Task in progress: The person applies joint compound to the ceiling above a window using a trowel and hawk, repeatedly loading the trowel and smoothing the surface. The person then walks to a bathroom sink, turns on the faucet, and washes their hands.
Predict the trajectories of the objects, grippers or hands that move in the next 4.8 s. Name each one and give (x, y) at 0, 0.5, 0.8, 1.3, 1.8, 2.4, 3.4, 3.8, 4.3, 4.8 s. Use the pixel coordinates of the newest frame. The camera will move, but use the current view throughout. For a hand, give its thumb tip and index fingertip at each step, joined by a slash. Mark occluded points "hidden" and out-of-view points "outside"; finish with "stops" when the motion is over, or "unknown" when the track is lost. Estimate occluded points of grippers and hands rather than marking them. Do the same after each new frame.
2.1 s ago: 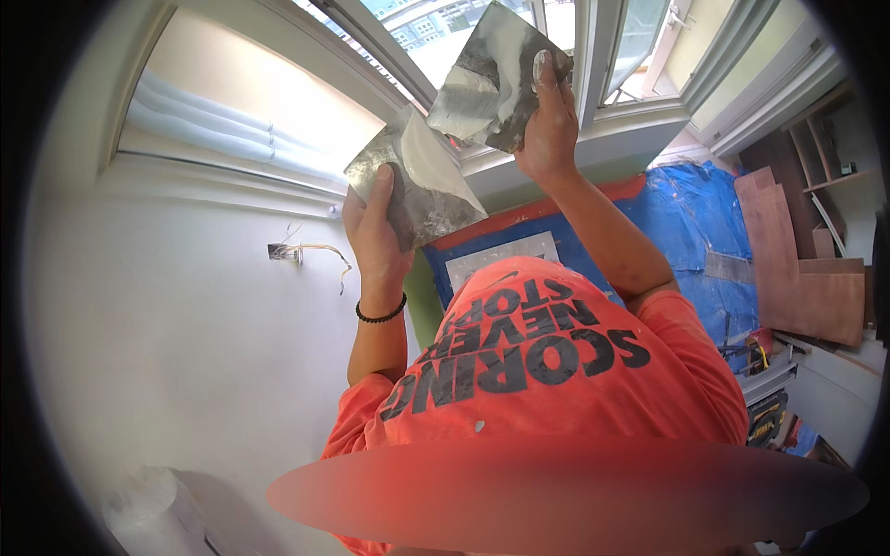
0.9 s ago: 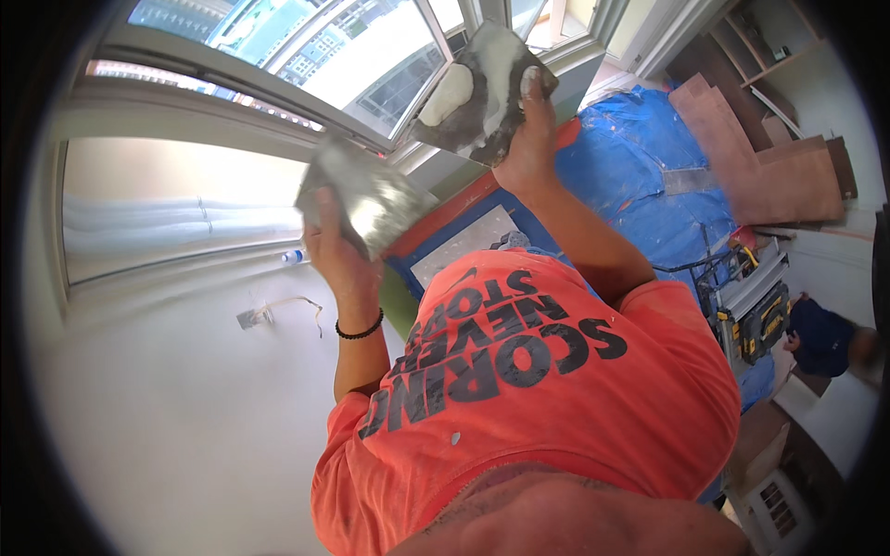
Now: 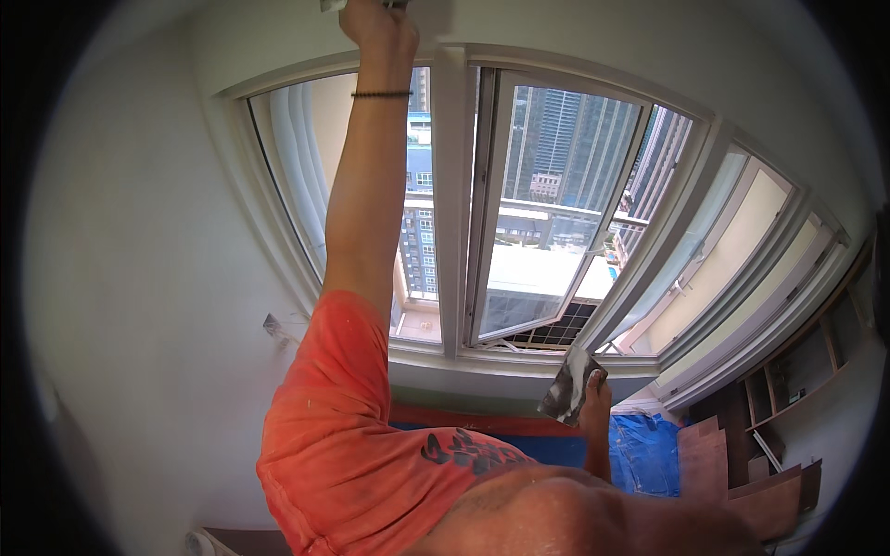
metal scraper plate with compound: (570, 386) (574, 414) (570, 418) (568, 417) (570, 411) (569, 405) (577, 403) (559, 386) (575, 407) (577, 408)
right hand: (597, 373)/(585, 373) (604, 405)/(594, 404) (601, 411)/(594, 409) (602, 411)/(592, 408) (605, 401)/(590, 396) (601, 392)/(585, 391) (608, 385)/(587, 379) (589, 368)/(570, 369) (607, 392)/(593, 393) (605, 397)/(596, 395)

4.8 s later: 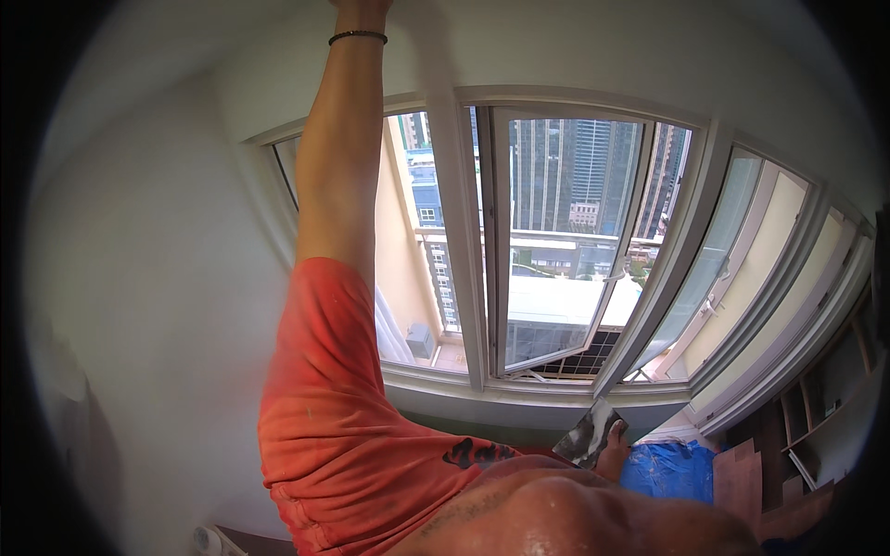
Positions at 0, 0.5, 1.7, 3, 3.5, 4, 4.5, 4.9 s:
metal scraper plate with compound: (590, 434) (586, 417) (611, 321) (586, 343) (622, 357) (619, 360) (636, 381) (667, 402)
right hand: (617, 422)/(611, 420) (612, 396)/(596, 395) (645, 322)/(627, 299) (614, 318)/(596, 337) (647, 334)/(625, 347) (652, 342)/(630, 350) (668, 365)/(647, 368) (702, 391)/(674, 391)

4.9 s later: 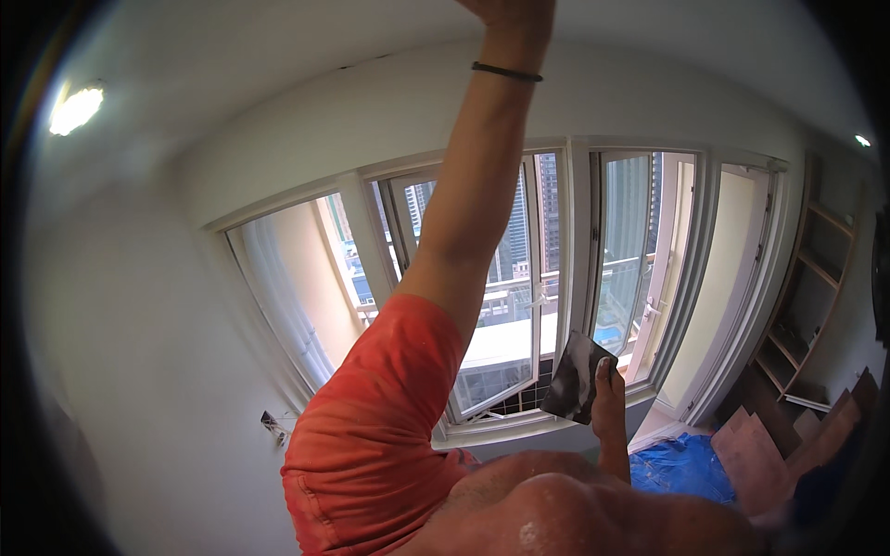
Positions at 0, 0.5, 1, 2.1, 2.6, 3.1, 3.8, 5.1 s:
square metal putty scraper: (147, 79) (138, 97) outside (162, 65) (361, 205) (591, 368) (443, 379) (506, 375)
metal scraper plate with compound: (576, 378) (559, 375) (585, 389) (585, 398) (604, 425) (603, 418) (596, 370) (507, 474)
left hand: outside (168, 63)/(117, 92) outside (206, 44)/(156, 68) outside (562, 375)/(586, 351) (436, 381)/(447, 379) (485, 364)/(501, 361)
right hand: (603, 359)/(583, 369) (583, 353)/(570, 363) (607, 372)/(591, 382) (613, 376)/(593, 383) (633, 415)/(617, 416) (634, 421)/(627, 405) (609, 378)/(612, 357) (516, 462)/(527, 457)

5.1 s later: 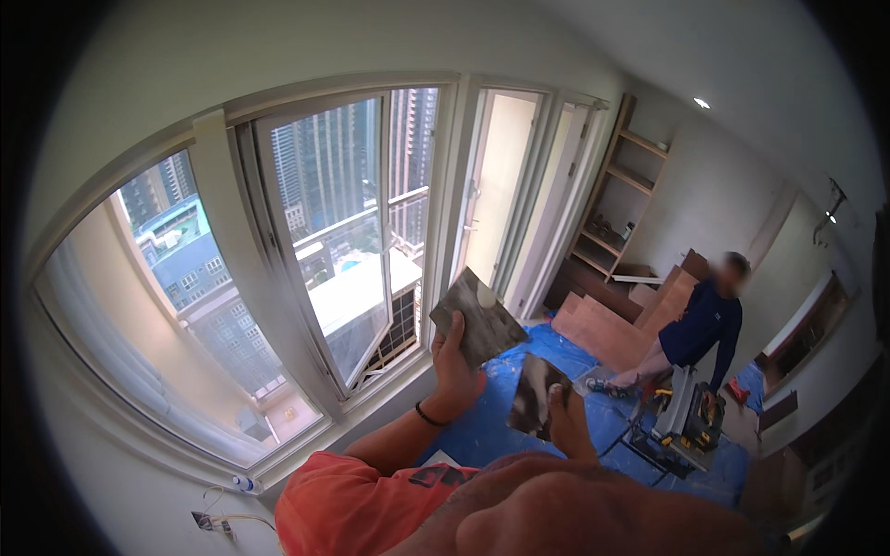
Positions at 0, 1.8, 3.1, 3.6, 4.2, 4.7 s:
square metal putty scraper: (478, 317) hidden (382, 360) (462, 340) (300, 268) hidden
metal scraper plate with compound: (540, 399) (465, 338) (510, 336) (501, 325) (481, 315) (476, 337)
right hand: (549, 382)/(537, 377) (483, 318)/(476, 321) (526, 337)/(517, 321) (502, 337)/(514, 318) (511, 306)/(508, 303) (497, 323)/(489, 323)

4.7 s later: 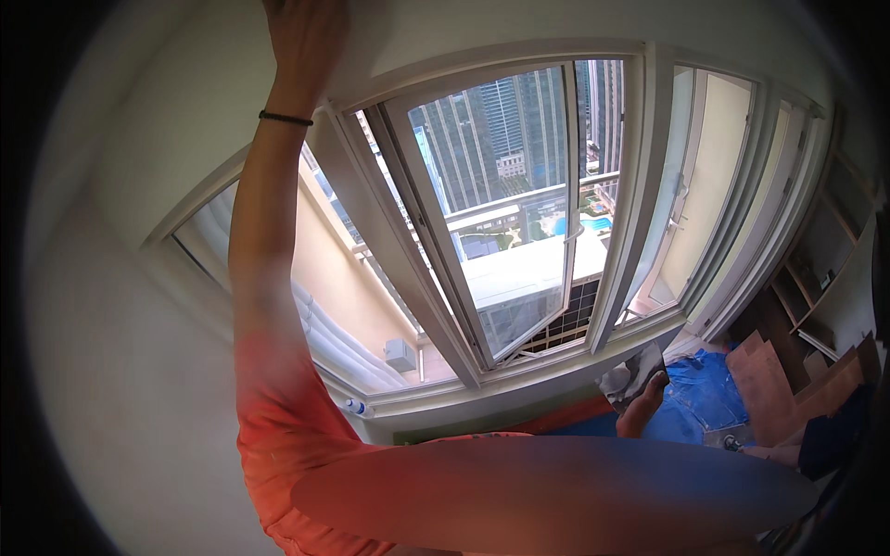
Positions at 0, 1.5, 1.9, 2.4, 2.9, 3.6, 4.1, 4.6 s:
square metal putty scraper: hidden hidden hidden hidden (611, 365) (557, 355) (362, 153) hidden
metal scraper plate with compound: (633, 378) (630, 368) (630, 373) (626, 374) (625, 340) (646, 334) (567, 338) (567, 348)
left hand: outside outside outside outside (593, 381)/(627, 361) (544, 342)/(548, 333) (364, 178)/(354, 159) outside
right hand: (661, 374)/(655, 367) (656, 361)/(655, 356) (653, 371)/(658, 365) (651, 368)/(650, 361) (644, 332)/(626, 323) (672, 337)/(668, 321) (576, 336)/(569, 310) (582, 334)/(573, 323)

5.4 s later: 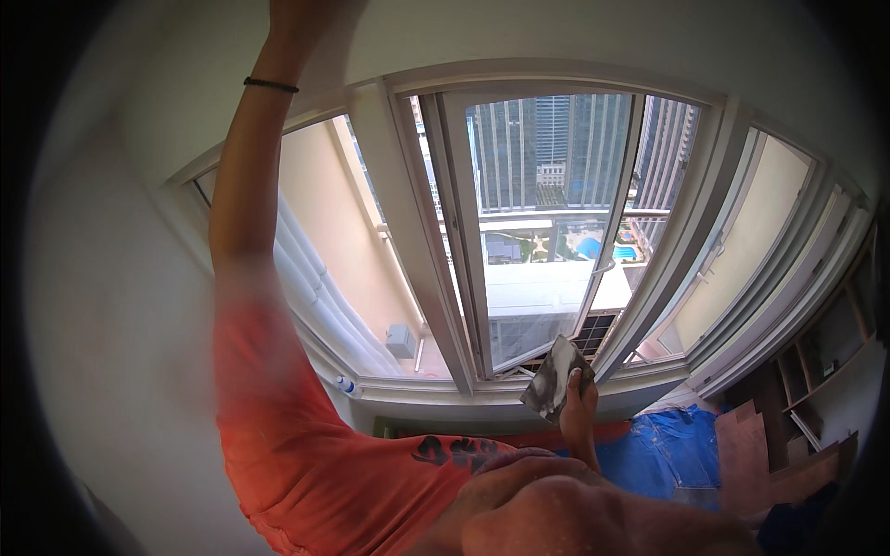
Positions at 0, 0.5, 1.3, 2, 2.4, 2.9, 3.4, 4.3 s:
square metal putty scraper: hidden hidden (567, 383) (492, 382) (486, 348) (306, 27) (320, 16) (340, 3)
metal scraper plate with compound: (556, 379) (561, 392) (576, 354) (591, 358) (537, 355) (539, 366) (554, 372) (545, 370)
left hand: outside outside (536, 396)/(571, 380) (476, 372)/(483, 360) (471, 340)/(477, 330) (291, 30)/outside outside (302, 8)/outside
right hand: (578, 369)/(568, 360) (582, 381)/(572, 371) (591, 353)/(573, 339) (615, 366)/(623, 347) (537, 369)/(549, 334) (547, 368)/(550, 338) (570, 369)/(572, 345) (558, 364)/(558, 345)

